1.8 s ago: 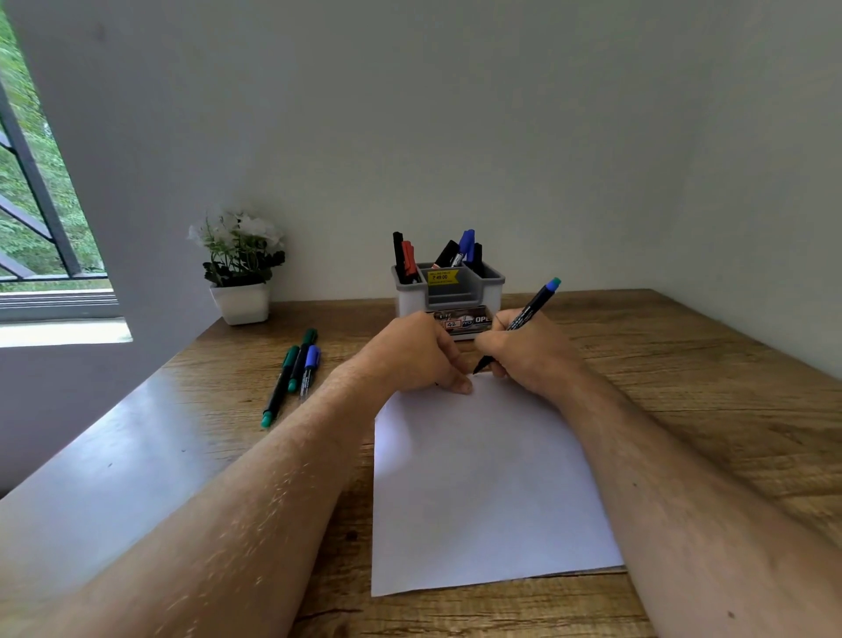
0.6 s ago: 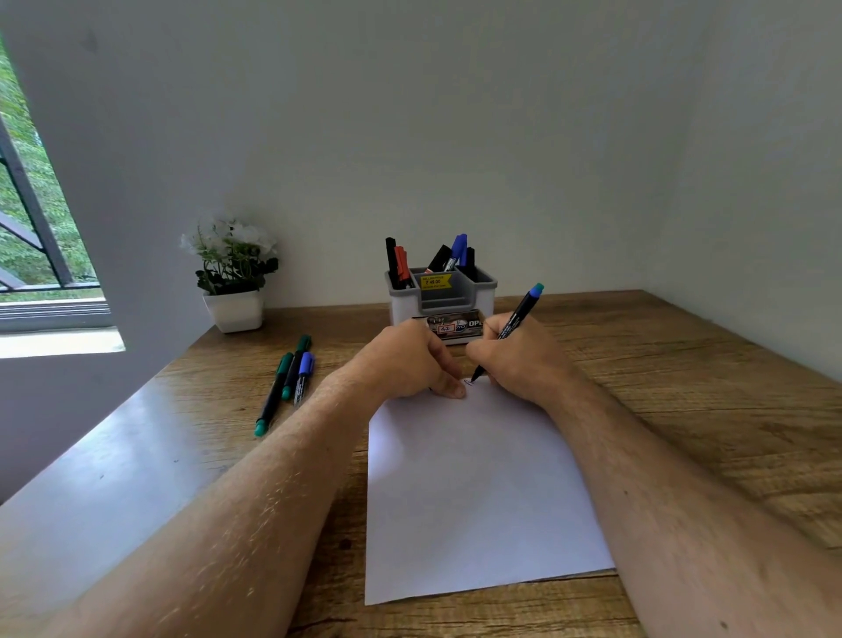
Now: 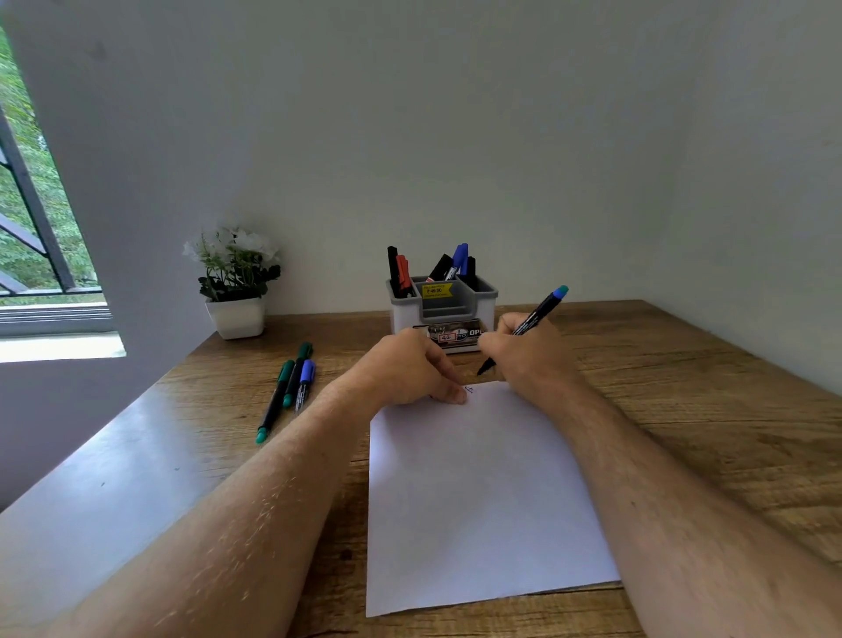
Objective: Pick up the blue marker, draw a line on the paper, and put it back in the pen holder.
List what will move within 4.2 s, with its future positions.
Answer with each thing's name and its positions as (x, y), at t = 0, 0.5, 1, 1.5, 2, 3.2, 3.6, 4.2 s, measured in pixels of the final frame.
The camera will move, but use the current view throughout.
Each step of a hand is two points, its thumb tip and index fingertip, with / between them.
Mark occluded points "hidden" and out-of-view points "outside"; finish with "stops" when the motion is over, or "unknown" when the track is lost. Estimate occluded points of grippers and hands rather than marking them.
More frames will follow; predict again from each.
black marker with blue cap: (524, 329) (515, 315) (492, 315) (468, 311) (454, 308) (407, 263) (398, 255) (398, 270)
left hand: (468, 390)/(462, 383) (405, 291)/(425, 298) (401, 286)/(419, 293) (396, 290)/(420, 287) (399, 279)/(391, 285) (389, 257)/(359, 219) (388, 248)/(380, 204) (417, 272)/(377, 242)
right hand: (481, 340)/(495, 353) (472, 316)/(471, 316) (486, 310)/(473, 308) (468, 308)/(461, 301) (456, 314)/(449, 295) (464, 303)/(464, 317) (450, 308)/(459, 334) (441, 315)/(456, 337)

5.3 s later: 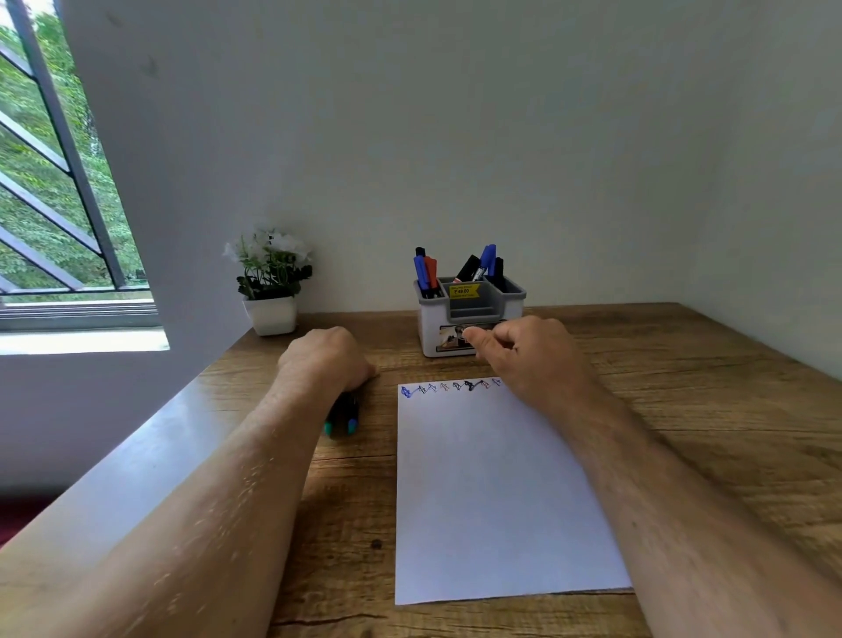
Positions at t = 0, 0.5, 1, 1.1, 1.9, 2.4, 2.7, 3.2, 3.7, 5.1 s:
black marker with blue cap: (353, 406) (387, 406) (383, 406) (382, 402) (417, 324) (466, 312) (491, 323) (516, 316) (520, 289) (548, 341)
left hand: (381, 369)/(345, 373) (408, 365)/(375, 356) (401, 354)/(378, 352) (404, 354)/(381, 352) (417, 276)/(416, 295) (457, 287)/(458, 306) (448, 278)/(462, 297) (420, 275)/(435, 282) (420, 311)/(453, 303) (501, 401)/(495, 382)
right hand: (465, 323)/(482, 351) (461, 324)/(481, 358) (462, 325)/(479, 358) (462, 325)/(478, 358) (456, 320)/(475, 354) (475, 321)/(462, 308) (468, 314)/(464, 313) (481, 296)/(499, 336) (521, 286)/(502, 285) (507, 356)/(519, 370)

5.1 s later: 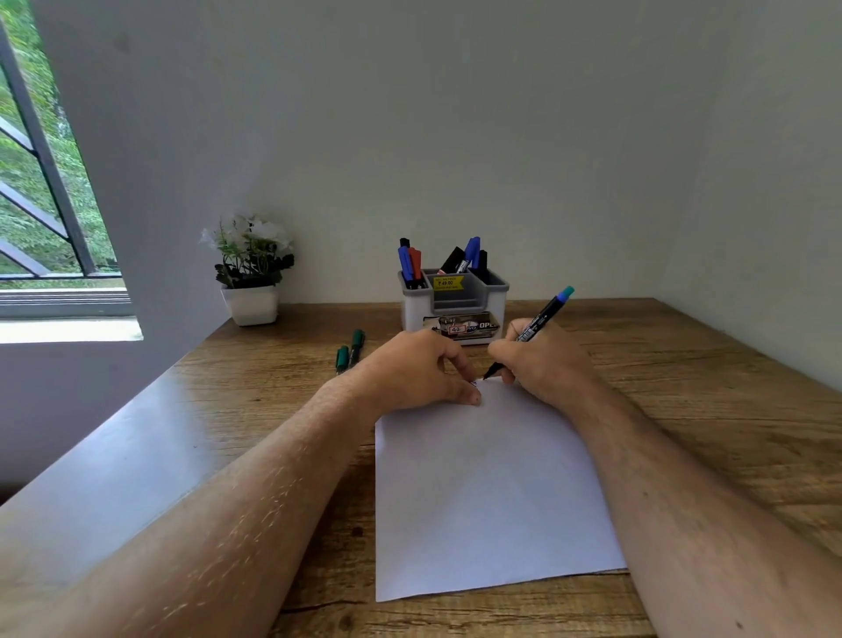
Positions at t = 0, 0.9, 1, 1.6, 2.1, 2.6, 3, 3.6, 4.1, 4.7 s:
black marker with blue cap: (530, 332) (531, 332) (531, 332) (537, 322) (510, 314) (498, 317) (485, 308) (462, 310) (461, 316) (441, 316)
left hand: (483, 391)/(477, 373) (483, 394)/(476, 376) (484, 394)/(477, 376) (467, 327)/(466, 357) (399, 321)/(418, 304) (404, 321)/(421, 304) (419, 302)/(414, 292) (404, 283)/(398, 284) (410, 287)/(405, 279) (431, 290)/(397, 277)
right hand: (490, 347)/(501, 361) (492, 350)/(505, 362) (491, 351)/(506, 363) (493, 338)/(502, 347) (497, 309)/(475, 307) (491, 309)/(470, 309) (477, 309)/(473, 298) (471, 314)/(466, 311) (477, 300)/(463, 327) (458, 308)/(452, 331)

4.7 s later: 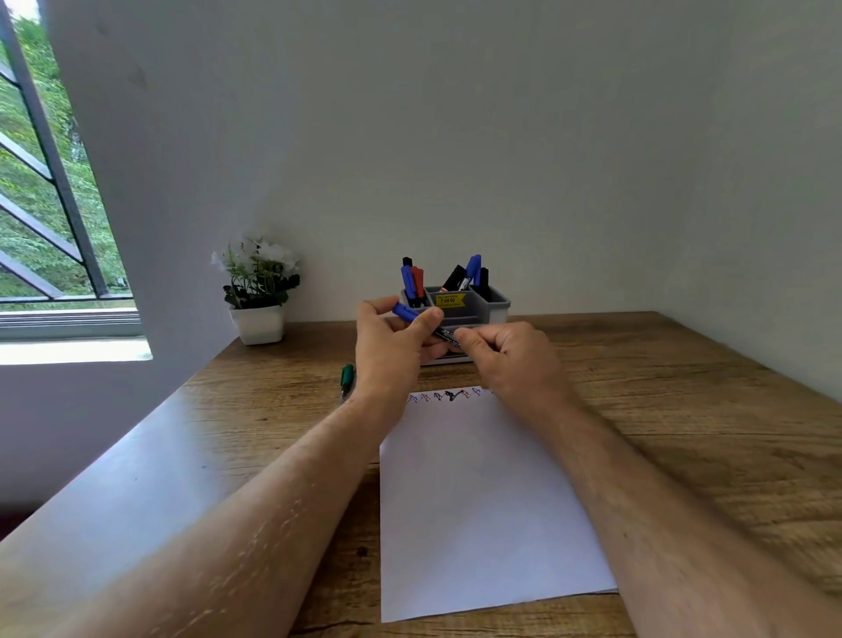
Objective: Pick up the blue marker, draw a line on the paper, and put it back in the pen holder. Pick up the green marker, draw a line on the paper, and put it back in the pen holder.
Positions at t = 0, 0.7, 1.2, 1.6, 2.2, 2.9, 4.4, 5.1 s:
black marker with blue cap: (443, 334) (483, 232) (493, 266) (488, 282) stops
black marker with green cap: (360, 372) (360, 372) (360, 372) (360, 372) (360, 372) hidden (464, 329) (471, 301)
left hand: (433, 309)/(400, 297) (485, 204)/(467, 178) (502, 276)/(495, 243) (476, 264)/(468, 244) (384, 352)/(349, 342) (385, 366)/(357, 353) (472, 324)/(467, 321) (454, 286)/(458, 283)
right hand: (460, 326)/(454, 348) (510, 330)/(510, 305) (505, 335)/(503, 308) (498, 339)/(497, 314) (492, 343)/(486, 325) (486, 349)/(480, 335) (473, 301)/(452, 301) (471, 300)/(457, 290)

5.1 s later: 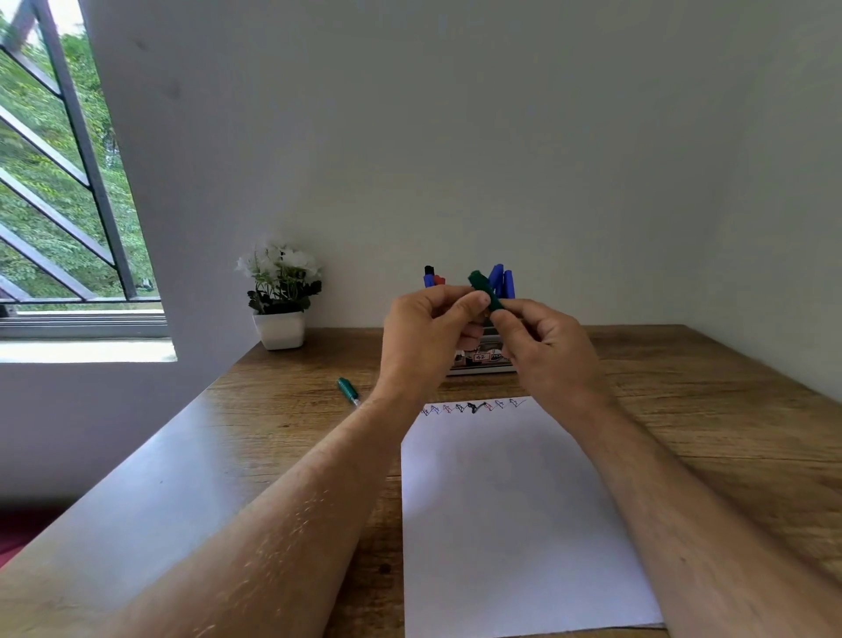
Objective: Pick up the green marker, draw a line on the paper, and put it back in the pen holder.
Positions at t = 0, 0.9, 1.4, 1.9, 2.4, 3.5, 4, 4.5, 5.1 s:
black marker with green cap: (501, 313) (522, 311) (541, 337) (587, 355) (575, 360) (570, 360) (571, 362) (581, 354) (555, 351)
left hand: (479, 296)/(483, 293) (442, 288)/(450, 265) (445, 294)/(456, 330) (533, 402)/(517, 382) (534, 422)/(524, 403) (511, 410)/(519, 400) (511, 409)/(519, 401) (514, 378)/(517, 378) (457, 337)/(469, 315)
right hand: (497, 311)/(482, 301) (526, 302)/(509, 336) (551, 323)/(536, 309) (554, 347)/(540, 361) (537, 372)/(543, 381) (534, 373)/(545, 389) (535, 376)/(549, 389) (540, 364)/(555, 377) (539, 341)/(526, 344)

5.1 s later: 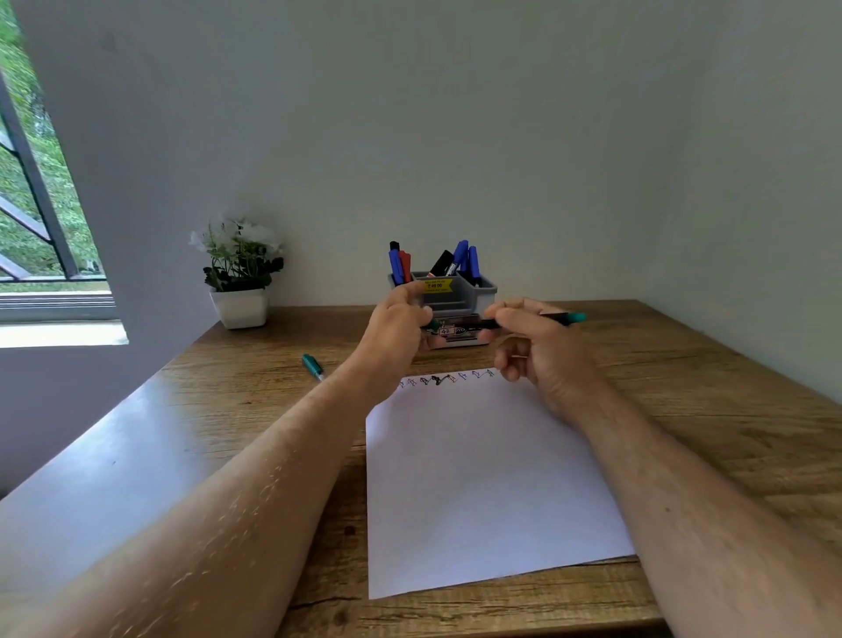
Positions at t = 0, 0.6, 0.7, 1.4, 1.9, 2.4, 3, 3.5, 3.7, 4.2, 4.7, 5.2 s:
black marker with green cap: (514, 321) (504, 318) (498, 316) (465, 315) (451, 293) (468, 224) (476, 259) (474, 266) stops
black marker with green cap: (320, 375) (320, 375) (320, 375) (320, 375) (320, 375) (320, 375) (320, 375) (320, 375) (330, 399) (351, 346) (469, 306) (477, 319)
left hand: (421, 311)/(434, 289) (425, 312)/(435, 299) (426, 310)/(435, 294) (410, 289)/(408, 290) (449, 278)/(411, 246) (465, 207)/(450, 171) (473, 262)/(456, 230) (366, 346)/(327, 347) (354, 368)/(307, 362) (359, 305)/(345, 324) (451, 294)/(448, 295) (450, 292)/(452, 293)
right hand: (500, 313)/(487, 316) (498, 306)/(503, 316) (493, 305)/(490, 313) (479, 314)/(481, 319) (480, 303)/(475, 318) (491, 301)/(501, 315) (483, 304)/(498, 318) (480, 312)/(494, 329) (481, 315)/(496, 334) (468, 312)/(488, 343) (456, 310)/(456, 312) (464, 312)/(459, 321)

